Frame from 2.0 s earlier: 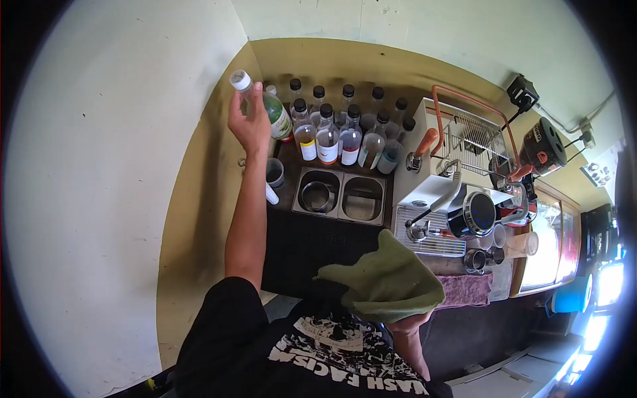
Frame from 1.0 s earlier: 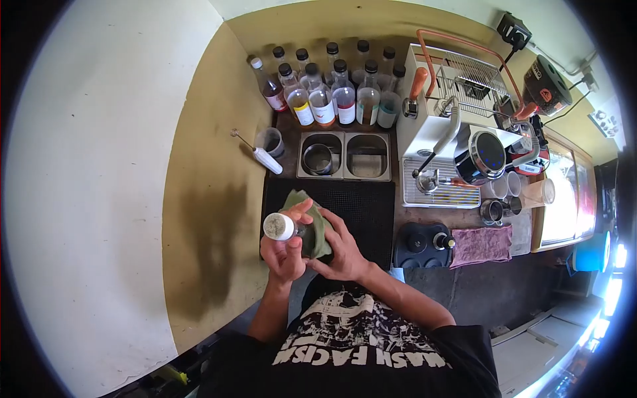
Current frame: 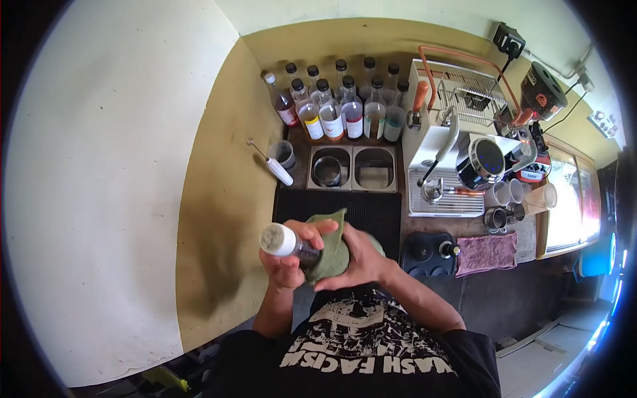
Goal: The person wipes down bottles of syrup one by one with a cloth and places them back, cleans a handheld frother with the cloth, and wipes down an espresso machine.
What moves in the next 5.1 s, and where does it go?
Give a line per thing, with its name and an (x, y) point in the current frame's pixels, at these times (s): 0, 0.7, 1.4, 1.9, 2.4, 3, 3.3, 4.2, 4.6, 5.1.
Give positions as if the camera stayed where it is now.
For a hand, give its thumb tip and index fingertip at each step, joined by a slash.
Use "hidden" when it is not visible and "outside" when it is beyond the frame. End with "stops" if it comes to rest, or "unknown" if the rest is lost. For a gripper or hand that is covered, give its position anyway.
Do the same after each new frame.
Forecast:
white-capped green syrup bottle: (307, 255) (327, 250) (324, 230) (335, 249) (350, 225) (337, 234) (332, 221) (342, 237) (332, 253) (327, 271)
green cloth: (330, 247) (352, 244) (359, 223) (367, 219) (373, 215) (361, 260) (358, 231) (365, 250) (398, 217) (348, 228)
left hand: (287, 260)/(305, 232) (300, 251)/(301, 216) (276, 231)/(291, 209) (279, 234)/(302, 210) (321, 219)/(326, 189) (298, 201)/(329, 187) (301, 189)/(314, 171) (322, 221)/(343, 201) (341, 236)/(351, 218) (345, 250)/(355, 236)
right hand: (321, 287)/(322, 227) (335, 294)/(325, 235) (335, 276)/(326, 222) (362, 276)/(340, 240) (335, 256)/(350, 212) (360, 252)/(330, 225) (346, 268)/(339, 223) (360, 251)/(352, 224) (442, 198)/(409, 188) (355, 226)/(345, 218)

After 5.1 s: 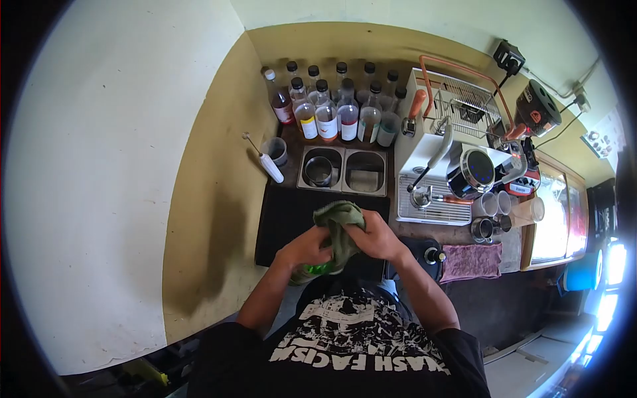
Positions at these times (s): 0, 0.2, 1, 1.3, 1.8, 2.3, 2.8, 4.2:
white-capped green syrup bottle: (315, 269) (305, 272) (308, 273) (308, 277) (306, 273) (313, 260) (314, 268) (328, 262)
green cloth: (338, 227) (338, 235) (358, 217) (341, 235) (358, 248) (373, 248) (340, 239) (362, 267)
left hand: (333, 249)/(344, 236) (330, 253)/(340, 242) (341, 261)/(342, 251) (339, 262)/(340, 251) (335, 260)/(337, 246) (339, 256)/(342, 237) (335, 245)/(336, 230) (333, 249)/(325, 249)
right hand: (346, 225)/(336, 217) (344, 204)/(335, 207) (359, 211)/(359, 209) (345, 229)/(342, 219) (363, 251)/(360, 239) (374, 256)/(368, 241) (336, 240)/(334, 224) (338, 242)/(331, 248)

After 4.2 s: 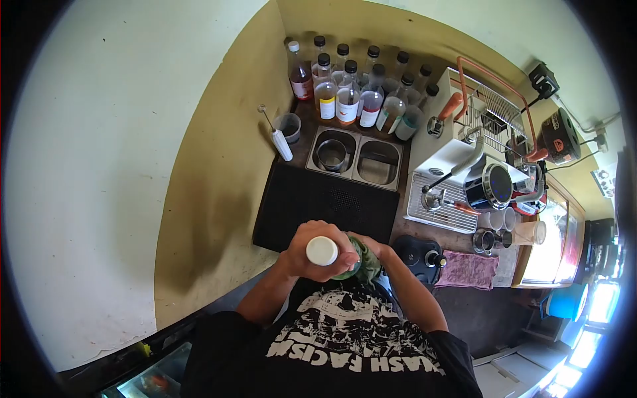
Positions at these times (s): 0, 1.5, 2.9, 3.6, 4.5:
white-capped green syrup bottle: (340, 262) (303, 95) (302, 101) stops
green cloth: (365, 263) (382, 244) (378, 215) (351, 242) (351, 246)
left hand: (353, 253)/(345, 252) (290, 58)/(276, 59) (369, 220)/(371, 212) (367, 231)/(365, 224) (367, 239)/(366, 232)
right hand: (345, 234)/(335, 238) (398, 239)/(383, 232) (392, 242)/(391, 229) (441, 378)/(437, 373) (441, 381)/(428, 374)

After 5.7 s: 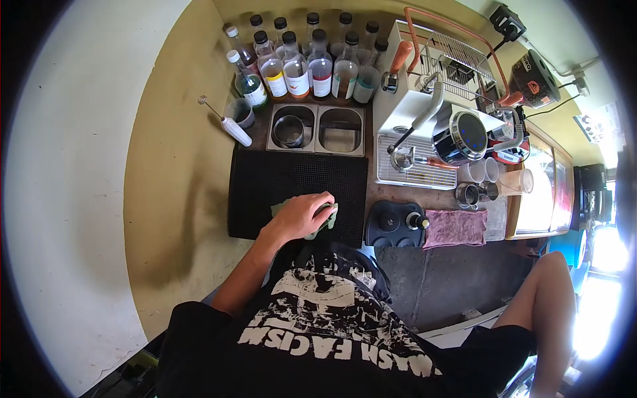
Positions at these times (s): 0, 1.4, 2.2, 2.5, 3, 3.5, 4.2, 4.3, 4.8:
green cloth: (317, 219) (333, 216) (353, 191) (361, 189) (354, 215) (385, 213) (377, 222) (380, 224) (352, 156)
black-capped syrup bottle with orange-and-white label: (368, 46) (368, 46) (368, 46) (368, 46) (368, 46) (366, 39) outside outside (346, 124)
left hand: (333, 210)/(331, 203) (339, 198)/(333, 191) (371, 240)/(378, 231) (371, 258)/(379, 247) (365, 72)/(360, 65) (371, 31)/(374, 11) outside unknown
right hand: (433, 373)/(400, 371) (413, 300)/(402, 292) (346, 199)/(349, 182) (346, 189)/(355, 164) (333, 218)/(336, 202) (353, 216)/(363, 198) (345, 222)/(358, 198) (347, 221)/(364, 196) (325, 171)/(345, 114)

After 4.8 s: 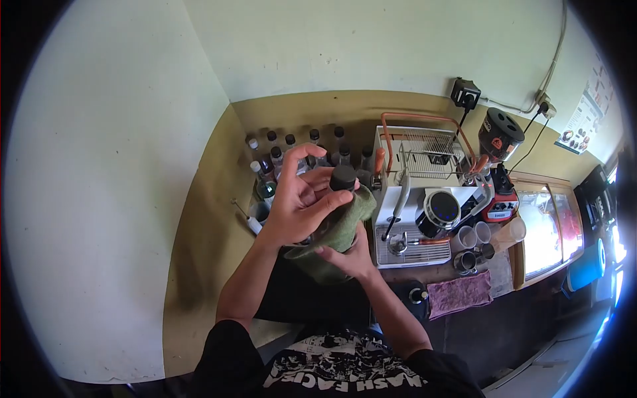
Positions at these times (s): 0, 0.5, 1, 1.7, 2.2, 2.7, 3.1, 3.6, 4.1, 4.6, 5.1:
green cloth: (336, 239) (341, 308) (366, 268) (344, 313) (354, 282) (350, 303) (348, 297) (346, 295) (345, 312) (353, 306) (345, 293)
black-capped syrup bottle with orange-and-white label: (330, 219) (323, 263) (338, 265) (291, 280) (320, 277) (299, 282) (317, 292) (313, 291) (317, 300) (302, 292) (316, 295)
left hand: (346, 194)/(326, 151) (327, 245)/(356, 201) (360, 257)/(359, 237) (269, 261)/(282, 250) (341, 266)/(340, 254) (284, 257)/(290, 247) (336, 286)/(335, 276) (320, 271)/(315, 263) (330, 298)/(335, 291) (288, 272)/(289, 262) (324, 282)/(323, 272)
right hand: (319, 249)/(331, 213) (346, 306)/(321, 265) (333, 279)/(345, 249) (341, 325)/(322, 294) (330, 294)/(336, 267) (341, 320)/(334, 279) (329, 314)/(332, 275) (326, 317)/(329, 279) (336, 325)/(325, 290) (340, 329)/(334, 290) (325, 313)/(324, 282)

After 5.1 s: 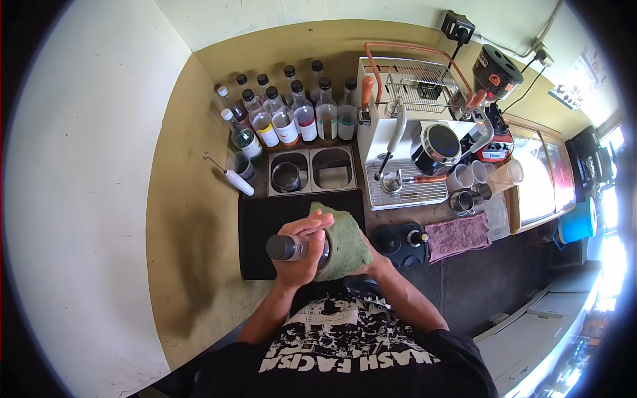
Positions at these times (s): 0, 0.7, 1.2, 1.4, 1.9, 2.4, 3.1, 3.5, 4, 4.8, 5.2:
green cloth: (343, 244) (357, 237) (334, 215) (335, 220) (356, 210) (343, 235) (353, 222) (350, 233) (354, 224) (376, 205) (374, 229)
black-capped syrup bottle with orange-and-white label: (311, 250) (313, 248) (304, 257) (301, 252) (316, 248) (308, 249) (297, 251) hidden hidden (316, 240) (302, 170)
left hand: (319, 235)/(316, 224) (315, 230)/(315, 220) (340, 244)/(343, 223) (336, 252)/(336, 234) (337, 253)/(338, 243) (339, 251)/(338, 232) (337, 252)/(335, 236) (338, 253)/(341, 230) (338, 248)/(342, 226) (336, 238)/(334, 231) (294, 136)/(294, 143)
right hand: (324, 269)/(319, 233) (363, 220)/(337, 220) (338, 234)/(331, 210) (340, 230)/(332, 209) (372, 185)/(350, 184) (342, 251)/(341, 233) (355, 215)/(349, 204) (346, 253)/(342, 221) (366, 210)/(363, 201) (400, 194)/(382, 186) (387, 219)/(377, 214)

